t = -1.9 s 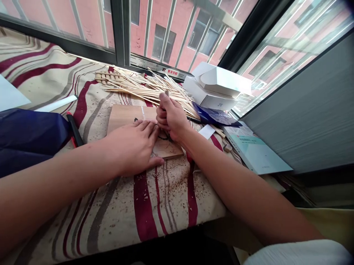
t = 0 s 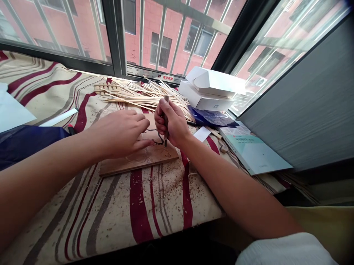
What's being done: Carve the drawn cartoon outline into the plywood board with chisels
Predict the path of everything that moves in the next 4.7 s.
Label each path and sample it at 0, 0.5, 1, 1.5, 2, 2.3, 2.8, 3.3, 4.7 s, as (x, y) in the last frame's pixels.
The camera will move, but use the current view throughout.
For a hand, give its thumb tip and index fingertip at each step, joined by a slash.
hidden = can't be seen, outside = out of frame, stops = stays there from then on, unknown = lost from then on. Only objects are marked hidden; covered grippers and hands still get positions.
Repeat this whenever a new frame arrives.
left hand: (151, 141)/(141, 134) (134, 131)/(130, 119) unknown
right hand: (158, 89)/(163, 111) (153, 88)/(165, 113) (165, 89)/(167, 115) (154, 84)/(160, 112) (163, 82)/(164, 113) (159, 83)/(163, 111) (158, 83)/(163, 111) (154, 86)/(161, 112) (158, 91)/(162, 113)

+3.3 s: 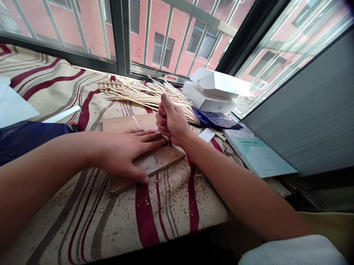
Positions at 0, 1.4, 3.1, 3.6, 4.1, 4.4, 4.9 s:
flat metal chisel: (168, 123) (168, 125) (173, 129) (183, 123) (194, 112) (183, 133) (181, 140)
left hand: (149, 179)/(164, 141) (164, 171)/(165, 138) (165, 168)/(167, 137) (166, 171)/(167, 141) (158, 144)/(156, 133) (144, 130)/(139, 129) (137, 125)/(134, 127)
right hand: (162, 85)/(167, 112) (165, 90)/(168, 112) (164, 90)/(166, 114) (188, 81)/(182, 109) (183, 91)/(187, 104) (177, 122)/(174, 120) (185, 122)/(182, 119)

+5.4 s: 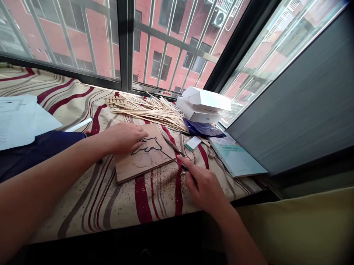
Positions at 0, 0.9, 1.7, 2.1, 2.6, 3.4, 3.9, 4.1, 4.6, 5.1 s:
thin black-handled carving tool: (181, 164) (177, 168) (178, 170) (176, 169) (176, 169) (178, 170) (179, 170) (177, 167) stops
left hand: (143, 143)/(146, 138) (150, 148)/(154, 144) (151, 148)/(154, 145) (152, 148)/(155, 146) (151, 148)/(155, 145) stops
right hand: (187, 173)/(176, 158) (183, 177)/(174, 167) (182, 176)/(173, 167) (182, 178)/(173, 167) (183, 180)/(173, 167) (182, 177)/(173, 165) stops

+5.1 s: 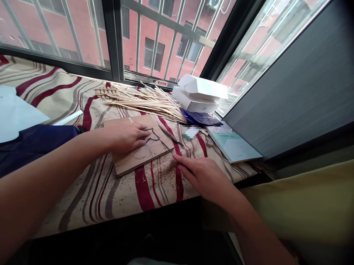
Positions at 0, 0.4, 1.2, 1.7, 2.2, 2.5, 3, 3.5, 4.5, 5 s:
thin black-handled carving tool: (175, 157) (175, 153) (177, 158) (177, 156) (169, 149) (171, 151) (179, 161) (177, 156) stops
right hand: (181, 166)/(173, 156) (180, 163)/(172, 153) (179, 161)/(170, 152) (179, 160)/(170, 152) (177, 157)/(168, 149) (178, 160)/(170, 151) (179, 162)/(170, 152) (182, 163)/(172, 154) (184, 166)/(175, 156) (187, 164)/(177, 155)

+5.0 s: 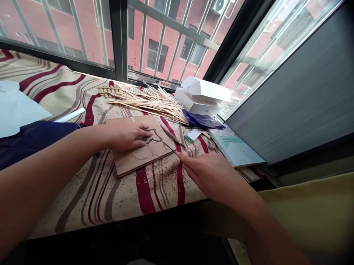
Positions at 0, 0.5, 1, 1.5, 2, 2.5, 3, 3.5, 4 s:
thin black-handled carving tool: (179, 156) (179, 156) (175, 152) (172, 145) (177, 133) (174, 135) stops
thin black-handled carving tool: hidden hidden hidden hidden hidden (188, 117) (183, 154) (185, 160) (181, 160)
right hand: (189, 166)/(178, 157) (190, 169)/(178, 157) (186, 165)/(175, 154) (177, 152)/(169, 144) (179, 127)/(175, 126) (187, 120)/(185, 121) (184, 156)/(180, 155) (184, 161)/(179, 161) (183, 161)/(178, 163)

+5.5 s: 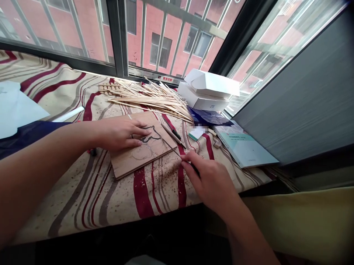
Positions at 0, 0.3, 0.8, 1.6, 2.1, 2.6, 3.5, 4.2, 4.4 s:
plywood board with cartoon outline: (140, 144) (141, 145) (140, 146) (136, 142) (139, 146) (139, 146) (138, 142) (125, 136) (126, 135)
thin black-handled carving tool: (185, 160) (189, 163) (188, 163) (183, 155) (188, 163) (187, 164) (180, 140) (172, 141) (166, 139)
left hand: (143, 143)/(151, 135) (144, 144)/(152, 136) (142, 143)/(151, 135) (151, 131)/(151, 123) (153, 134)/(154, 126) (153, 135)/(155, 126) (149, 131)/(151, 123) (138, 123)/(138, 115) (139, 123)/(138, 115)
right hand: (188, 162)/(184, 165) (187, 163)/(184, 165) (186, 162)/(182, 163) (184, 159)/(180, 160) (186, 162)/(181, 164) (185, 164)/(180, 165) (176, 142)/(173, 143) (170, 144)/(172, 145) (170, 145)/(169, 146)

